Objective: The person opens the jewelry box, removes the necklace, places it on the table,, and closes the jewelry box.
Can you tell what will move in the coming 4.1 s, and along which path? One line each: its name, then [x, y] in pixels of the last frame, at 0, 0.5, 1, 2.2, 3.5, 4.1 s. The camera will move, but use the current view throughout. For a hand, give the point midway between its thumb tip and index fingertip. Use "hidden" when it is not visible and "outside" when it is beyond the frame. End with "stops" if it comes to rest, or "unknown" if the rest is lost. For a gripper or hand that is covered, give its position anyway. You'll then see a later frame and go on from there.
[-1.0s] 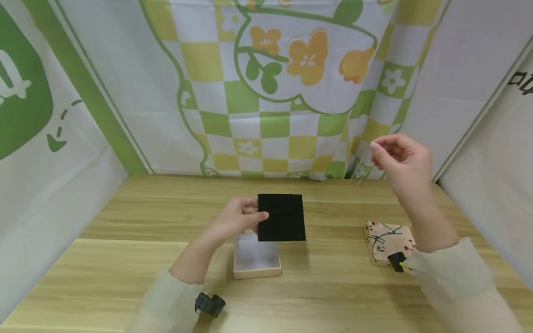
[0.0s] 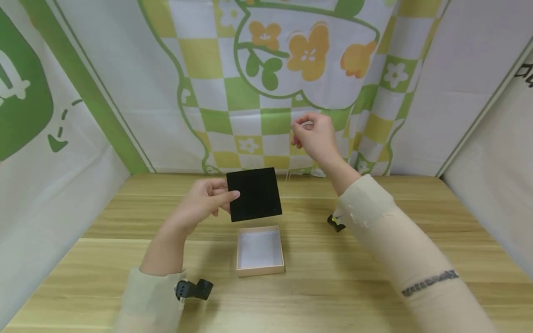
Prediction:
thin silver necklace: [288, 172] [276, 173] [300, 181] [308, 196] [309, 197] [300, 197]
right hand: [285, 127] [268, 134] [296, 150] [334, 181] [337, 181] [295, 195]

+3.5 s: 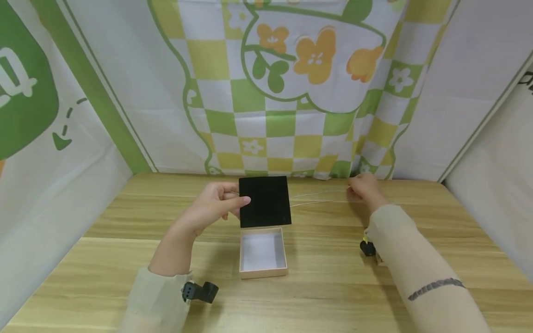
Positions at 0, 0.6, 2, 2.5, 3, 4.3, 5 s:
thin silver necklace: [313, 199] [305, 199] [340, 195] stops
black square foam insert: [265, 202] [262, 200] [262, 201] [261, 200] [266, 198] [275, 207] [272, 211]
peach jewelry box base: [263, 253] [263, 253] [262, 253] [269, 240] [276, 227] [303, 210] [299, 213]
left hand: [233, 202] [230, 201] [232, 201] [231, 201] [232, 198] [249, 196] [248, 201]
right hand: [340, 184] [298, 197] [267, 236] [275, 227] [286, 213] [290, 206] [284, 211]

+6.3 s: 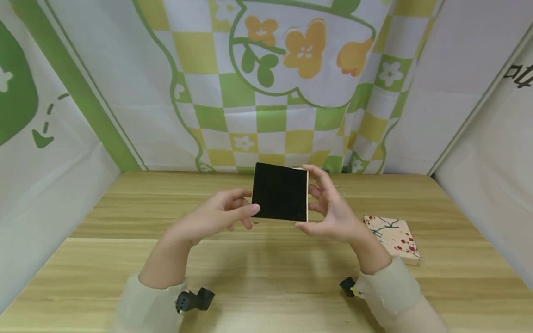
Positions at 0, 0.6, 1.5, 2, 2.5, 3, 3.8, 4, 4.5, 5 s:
black square foam insert: [280, 192] [277, 196] [270, 203] [267, 206] [265, 209] [267, 208] [267, 210] [269, 204] [281, 196] [280, 198]
peach jewelry box base: [280, 196] [278, 198] [270, 204] [267, 206] [265, 209] [267, 209] [267, 210] [269, 204] [281, 195] [281, 197]
left hand: [250, 198] [251, 209] [245, 195] [242, 198] [246, 196] [266, 196] [266, 201] [262, 190] [254, 197] [256, 198]
right hand: [292, 195] [290, 197] [282, 203] [280, 206] [277, 207] [277, 207] [277, 208] [283, 202] [296, 195] [296, 196]

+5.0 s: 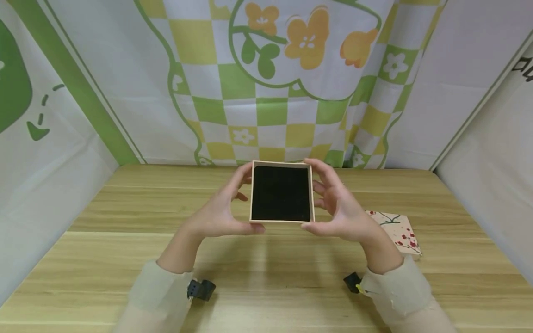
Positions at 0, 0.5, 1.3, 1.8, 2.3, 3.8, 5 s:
black square foam insert: [281, 193] [282, 193] [288, 194] [291, 197] [291, 199] [292, 200] [279, 207]
peach jewelry box base: [281, 192] [283, 192] [289, 194] [292, 196] [293, 198] [294, 199] [278, 208]
floral jewelry box lid: [396, 233] [396, 233] [396, 233] [396, 233] [396, 233] [363, 200] [298, 210]
left hand: [256, 194] [256, 193] [260, 194] [262, 197] [262, 198] [263, 199] [273, 207]
right hand: [297, 192] [297, 191] [302, 191] [331, 184] [352, 202] [353, 199] [296, 210]

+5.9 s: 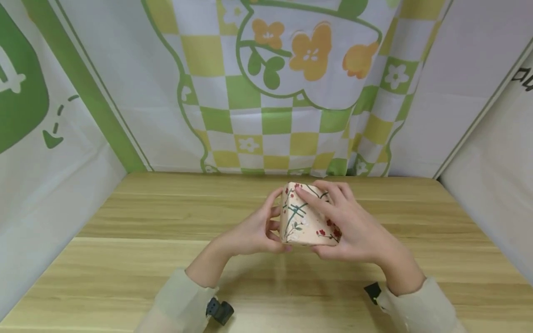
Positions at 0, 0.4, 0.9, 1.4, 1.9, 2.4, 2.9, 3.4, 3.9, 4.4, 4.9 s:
floral jewelry box lid: [310, 215] [310, 217] [309, 219] [307, 221] [304, 212] [304, 214] [302, 205] [293, 196] [280, 190] [274, 208] [269, 220]
left hand: [283, 215] [284, 217] [282, 218] [286, 206] [278, 201] [278, 200] [273, 191] [268, 190] [257, 190] [253, 208] [247, 220]
right hand: [298, 218] [298, 219] [296, 221] [293, 223] [314, 201] [311, 197] [311, 203] [299, 194] [287, 188] [282, 205] [278, 217]

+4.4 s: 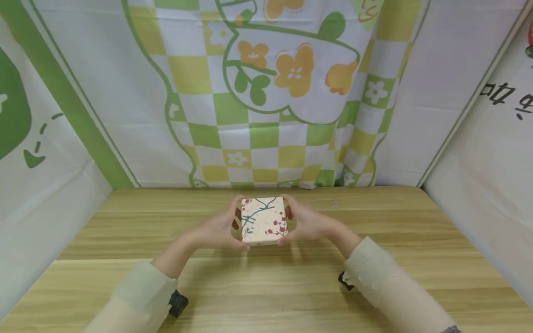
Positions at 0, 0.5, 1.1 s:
floral jewelry box lid: [263, 220] [258, 233] [254, 237]
left hand: [242, 221] [237, 233] [233, 236]
right hand: [272, 216] [268, 229] [264, 239]

